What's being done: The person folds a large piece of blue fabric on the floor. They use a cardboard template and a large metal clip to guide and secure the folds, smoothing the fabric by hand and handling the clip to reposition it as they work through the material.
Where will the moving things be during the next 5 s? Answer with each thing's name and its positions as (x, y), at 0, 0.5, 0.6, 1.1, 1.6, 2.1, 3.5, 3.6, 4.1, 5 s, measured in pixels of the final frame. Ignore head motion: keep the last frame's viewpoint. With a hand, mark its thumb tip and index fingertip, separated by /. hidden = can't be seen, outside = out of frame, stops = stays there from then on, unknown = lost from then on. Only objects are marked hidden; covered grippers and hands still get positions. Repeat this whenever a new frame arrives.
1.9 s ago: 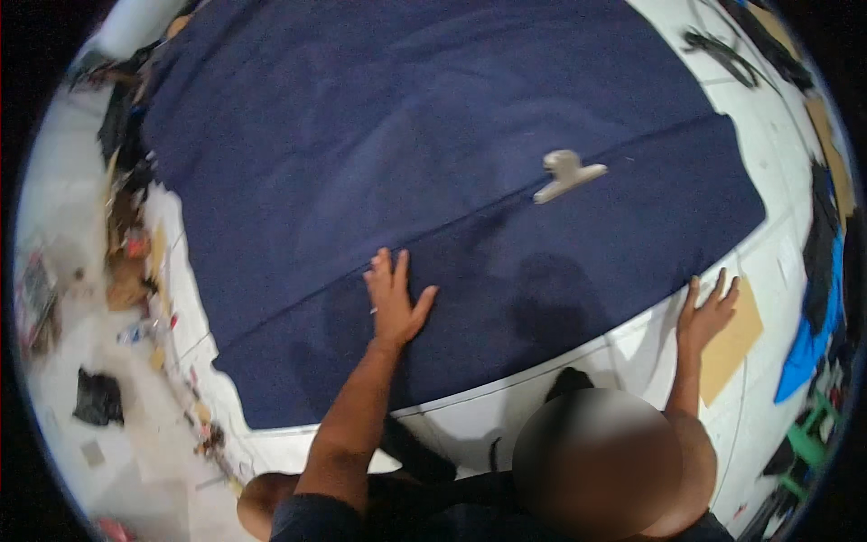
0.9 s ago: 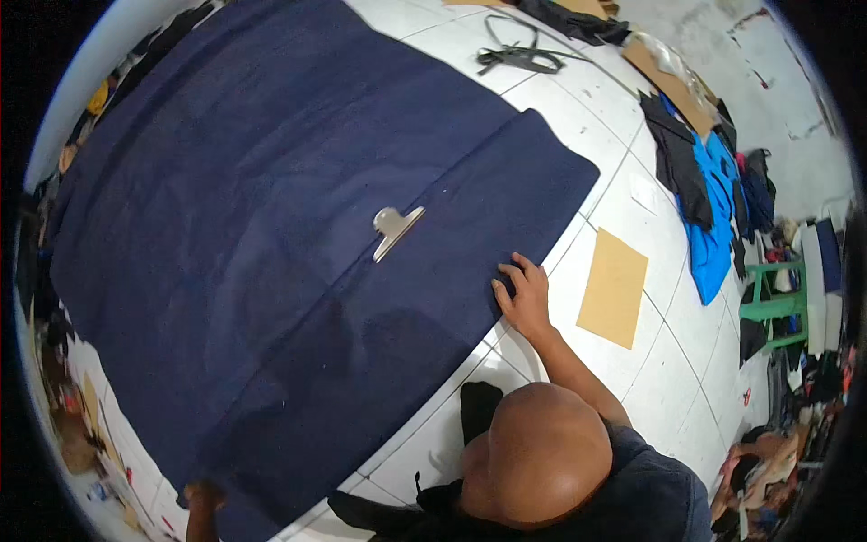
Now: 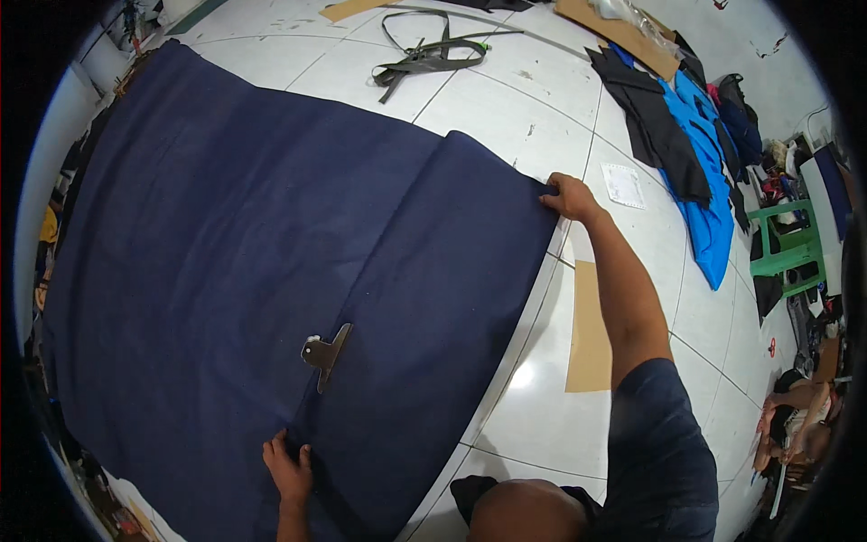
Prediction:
large navy blue fabric: (251, 291) (257, 287) (257, 287) (246, 287) (249, 284) (254, 286) (273, 290) stops
tan rectangular cardboard template: (591, 329) (591, 329) (591, 329) (591, 329) (591, 329) (591, 329) (603, 319) (603, 326) (605, 345) (457, 288)
left hand: (304, 447)/(283, 429) (303, 447)/(282, 431) (302, 444)/(283, 431) (283, 440)/(276, 442) (289, 437)/(280, 438) (294, 441)/(292, 446) (301, 426)/(283, 417) (301, 425)/(282, 416) (319, 431)/(286, 420) (333, 437)/(298, 424)
right hand: (542, 198)/(549, 183) (552, 202)/(563, 192) (552, 203)/(565, 196) (538, 194)/(555, 187) (553, 199)/(556, 194) (559, 194)/(568, 195) (585, 315)/(618, 300) (590, 326)/(624, 315) (610, 352)/(644, 359) (491, 256)/(501, 242)

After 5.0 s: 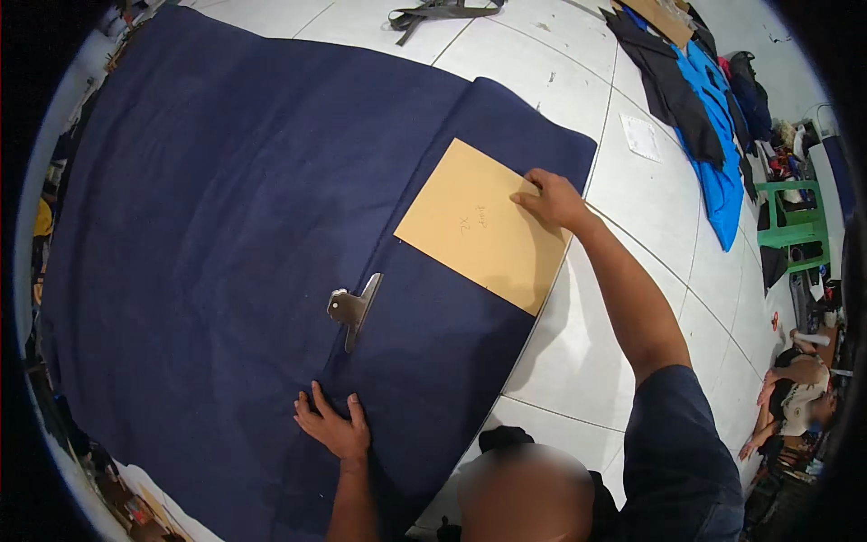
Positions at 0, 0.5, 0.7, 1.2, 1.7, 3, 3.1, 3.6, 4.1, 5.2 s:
large navy blue fabric: (264, 244) (264, 244) (264, 244) (264, 244) (257, 276) (262, 308) (258, 303) (262, 270) (249, 372) (261, 299)
tan rectangular cardboard template: (484, 225) (484, 220) (480, 219) (502, 218) (626, 281) stops
left hand: (350, 393)/(312, 381) (346, 390)/(307, 379) (345, 393)/(307, 382) (344, 392)/(309, 380) (312, 428)/(302, 421) (310, 452)/(300, 449) (308, 452)/(298, 450) (309, 451)/(301, 451) (313, 516)/(282, 499) outside
right hand: (516, 195)/(525, 182) (509, 190)/(518, 171) (510, 191)/(518, 173) (543, 193)/(550, 176) (555, 225)/(548, 201) (454, 401)/(435, 362) (457, 374)/(447, 332) (554, 157)/(571, 140) (477, 319)/(466, 280) (462, 348)/(445, 309)

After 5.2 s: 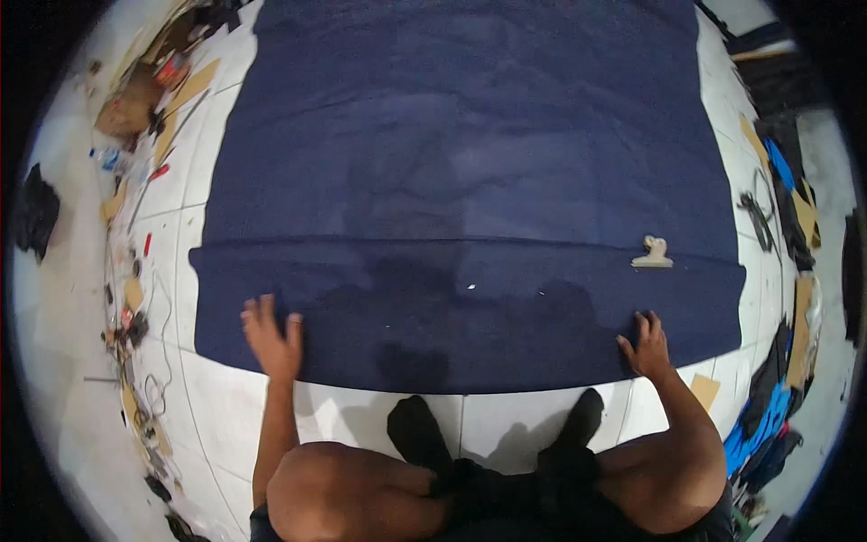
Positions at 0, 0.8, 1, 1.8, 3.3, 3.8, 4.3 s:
large navy blue fabric: (461, 163) (461, 163) (461, 163) (461, 163) (585, 211) (550, 123) (527, 100)
large metal clip: (653, 255) (629, 258) (651, 244) (628, 405) (684, 414) (661, 247) (661, 247)
left hand: (302, 316)/(272, 296) (394, 353)/(385, 287) (394, 353)/(389, 285) (401, 348)/(398, 286) (233, 385)/(235, 380) (338, 252)/(309, 226) (383, 276)/(356, 246)
right hand: (624, 336)/(644, 310) (632, 219)/(635, 223) (666, 207)/(654, 218) (638, 416)/(626, 423) (720, 383)/(714, 376) (659, 279)/(674, 260) (607, 282)/(620, 258)

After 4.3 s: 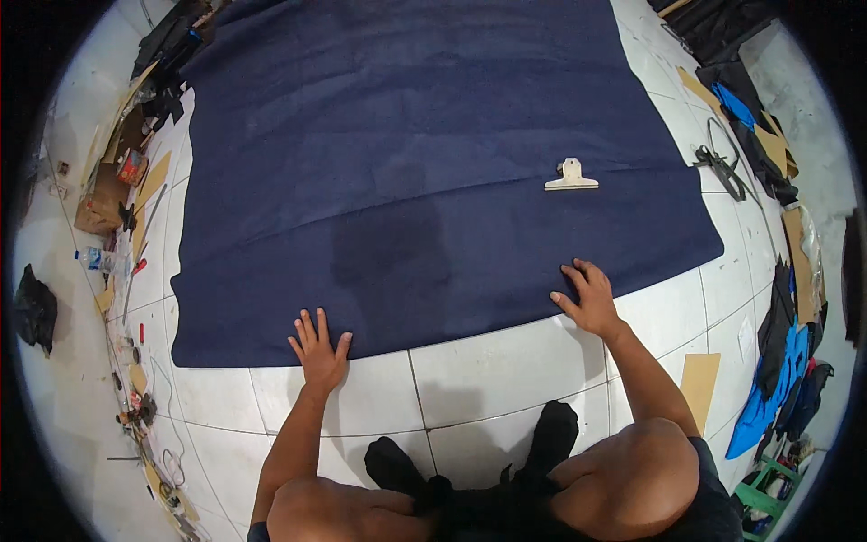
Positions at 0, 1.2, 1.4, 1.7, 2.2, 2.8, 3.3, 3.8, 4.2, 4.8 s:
large navy blue fabric: (413, 142) (369, 217) (376, 220) (386, 231) (461, 209) (489, 178) (482, 166) (482, 166) (482, 166) (470, 211)
large metal clip: (572, 178) (572, 178) (572, 178) (572, 178) (572, 178) (572, 178) (572, 178) (574, 264) (651, 349) (635, 398)
left hand: (346, 330)/(318, 307) (223, 415)/(224, 417) (220, 417)/(227, 421) (210, 422)/(217, 434) (266, 421)/(268, 412) (358, 395)/(334, 366) (358, 398)/(326, 360) (369, 406)/(338, 365) (378, 400)/(352, 363) (265, 427)/(260, 437)
right hand: (563, 291)/(573, 262) (648, 280)/(657, 250) (582, 257)/(569, 226) (559, 260)/(554, 244) (585, 353)/(587, 324) (584, 351)/(599, 322) (610, 237)/(620, 214) (574, 218)/(579, 228) (670, 320)/(671, 336) (647, 404)/(630, 417)

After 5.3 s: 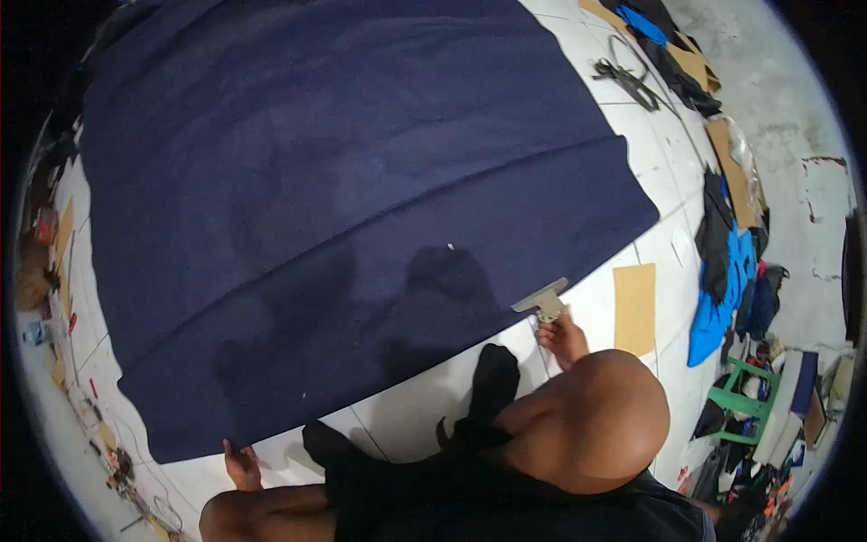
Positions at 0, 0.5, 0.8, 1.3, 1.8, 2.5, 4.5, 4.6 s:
large navy blue fabric: (339, 169) (318, 181) (316, 152) (296, 111) (292, 106) (271, 171) (325, 187) (320, 184)
large metal clip: (543, 299) (576, 313) (631, 203) (497, 160) stops
left hand: (222, 435)/(229, 432) (216, 457)/(217, 449) (121, 408)/(123, 402) (237, 319)/(210, 308) (185, 336)/(166, 344) (196, 414)/(204, 416) (208, 428)/(217, 418) (214, 429)/(224, 419)
right hand: (568, 302)/(546, 318) (612, 276)/(609, 274) (649, 170)/(662, 173) (452, 226)/(461, 192) (516, 196)/(530, 202) (575, 221)/(574, 229) (496, 192)/(488, 167) (493, 193)/(483, 166)

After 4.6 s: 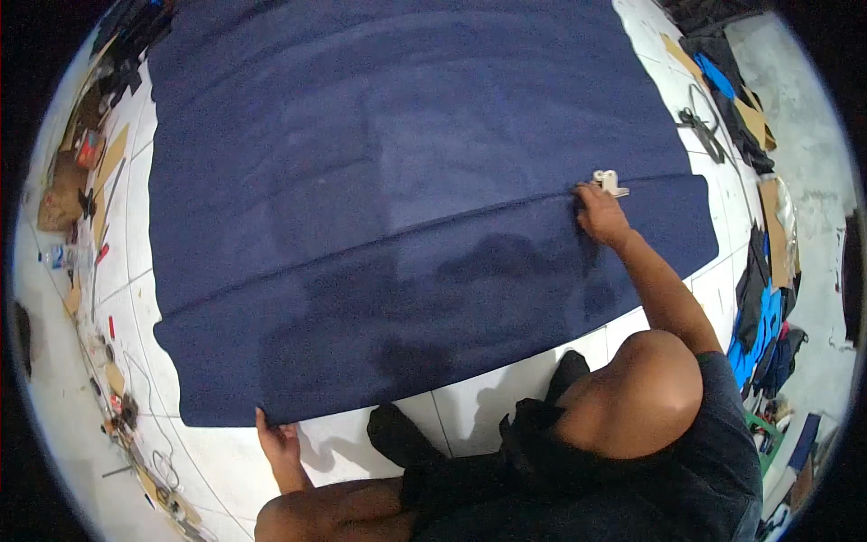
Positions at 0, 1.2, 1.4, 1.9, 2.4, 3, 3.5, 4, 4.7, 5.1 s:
large navy blue fabric: (406, 169) (472, 133) (443, 133) (443, 133) (443, 133) (443, 133) (452, 172) (386, 173) (408, 112) (388, 102)
large metal clip: (610, 186) (610, 186) (610, 186) (597, 203) (659, 303) (627, 337) (631, 314) (619, 329) (605, 142) (605, 142)
left hand: (246, 404)/(256, 394) (322, 374)/(288, 353) (316, 380)/(280, 356) (344, 378)/(300, 353) (342, 374)/(306, 349) (302, 373)/(275, 354) (254, 401)/(255, 407) (247, 432)/(250, 425) (276, 301)/(257, 293) (312, 313)/(284, 294)
right hand: (582, 211)/(577, 185) (681, 226)/(692, 231) (602, 181)/(611, 168) (573, 170)/(576, 174) (669, 276)/(659, 295) (630, 346)/(621, 354) (638, 329)/(621, 337) (651, 305)/(647, 305) (606, 232)/(618, 213) (558, 245)/(565, 224)

